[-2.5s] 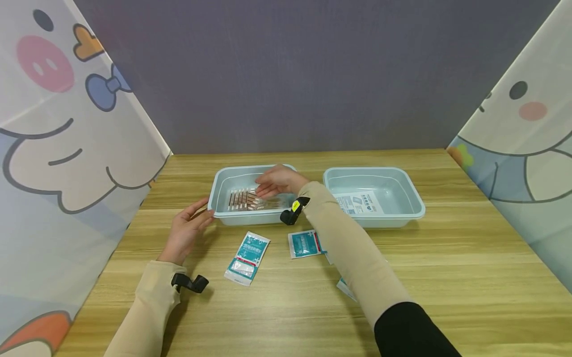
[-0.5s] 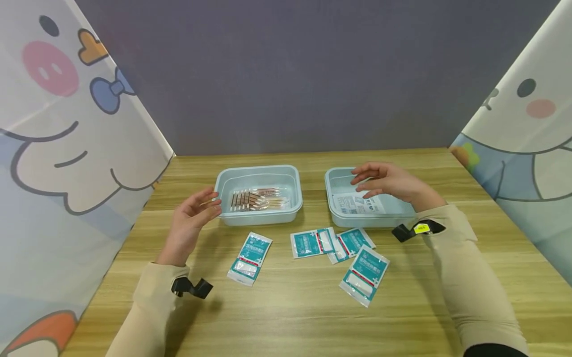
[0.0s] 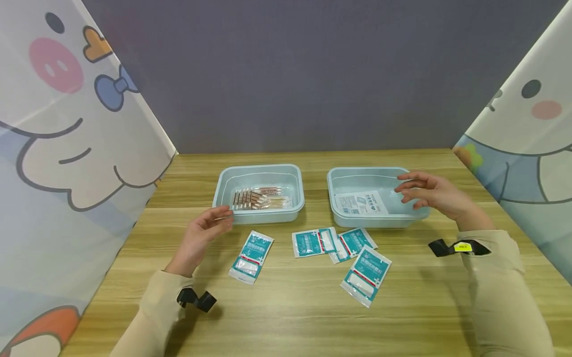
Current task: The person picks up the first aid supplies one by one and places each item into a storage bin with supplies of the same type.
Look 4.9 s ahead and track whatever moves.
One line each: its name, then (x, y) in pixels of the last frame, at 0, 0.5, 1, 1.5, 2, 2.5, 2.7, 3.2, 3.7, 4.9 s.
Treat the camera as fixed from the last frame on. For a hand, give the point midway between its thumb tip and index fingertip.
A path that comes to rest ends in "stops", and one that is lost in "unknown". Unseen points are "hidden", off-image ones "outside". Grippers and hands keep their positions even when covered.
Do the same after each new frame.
teal and white bandage packet: (252, 257) (252, 257) (252, 257) (252, 257) (254, 257) (252, 257) (252, 259) (262, 255) (277, 245) (322, 208)
left hand: (226, 219) (228, 237) (235, 250) (243, 255) (245, 259) (243, 259) (244, 260) (251, 256) (263, 245) (314, 207)
right hand: (406, 188) (438, 196) (435, 205) stops

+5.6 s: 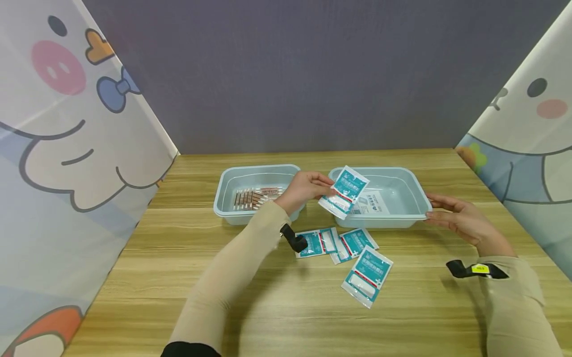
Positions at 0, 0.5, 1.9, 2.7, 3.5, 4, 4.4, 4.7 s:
teal and white bandage packet: (344, 192) (354, 186) (358, 204) stops
left hand: (337, 189) (350, 182) (361, 184) (359, 180) (347, 205) (330, 227) (318, 237) (314, 239)

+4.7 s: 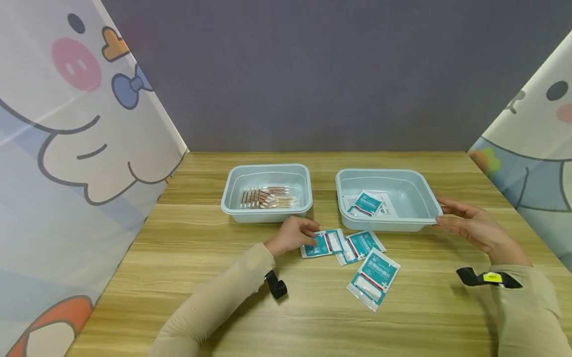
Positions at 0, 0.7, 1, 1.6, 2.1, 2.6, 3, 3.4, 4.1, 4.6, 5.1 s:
teal and white bandage packet: (323, 243) (321, 252) (322, 256) (328, 252) (338, 239) (350, 220) (355, 202) (357, 189) (362, 185) (367, 192) (368, 203)
left hand: (319, 239) (317, 246) (315, 249) (318, 245) (327, 231) (339, 212) (344, 194) (346, 182) (354, 178) (361, 184) (368, 189)

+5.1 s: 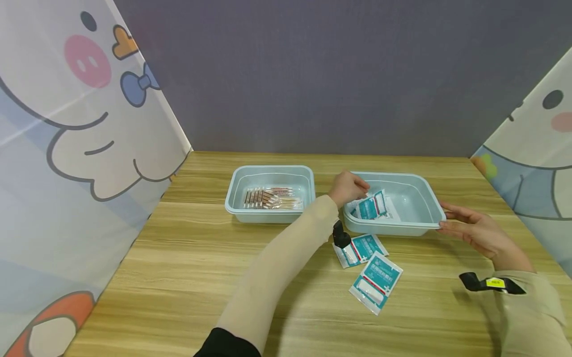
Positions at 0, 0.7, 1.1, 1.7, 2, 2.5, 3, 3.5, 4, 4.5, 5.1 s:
left hand: (372, 193) (372, 188) (369, 193) (373, 214) (377, 229) (374, 256) (367, 274) (370, 280) (368, 282) (365, 279) (370, 277)

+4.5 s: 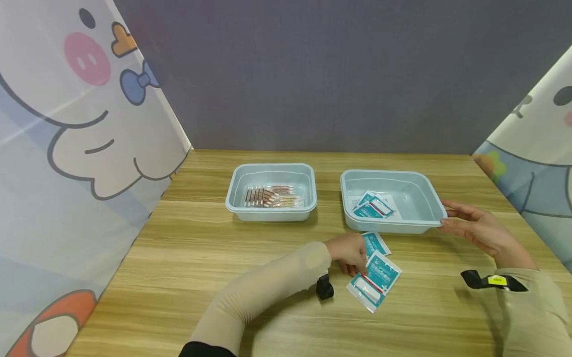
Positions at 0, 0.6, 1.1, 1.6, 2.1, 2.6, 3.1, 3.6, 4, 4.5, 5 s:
teal and white bandage packet: (374, 281) (381, 278) (383, 263) (378, 235) (378, 205) (376, 191) (374, 188) (369, 193) (364, 206) stops
left hand: (366, 278) (370, 276) (370, 260) (367, 235) (369, 208) (368, 194) (367, 189) (364, 193) (363, 193) (365, 191) (366, 187)

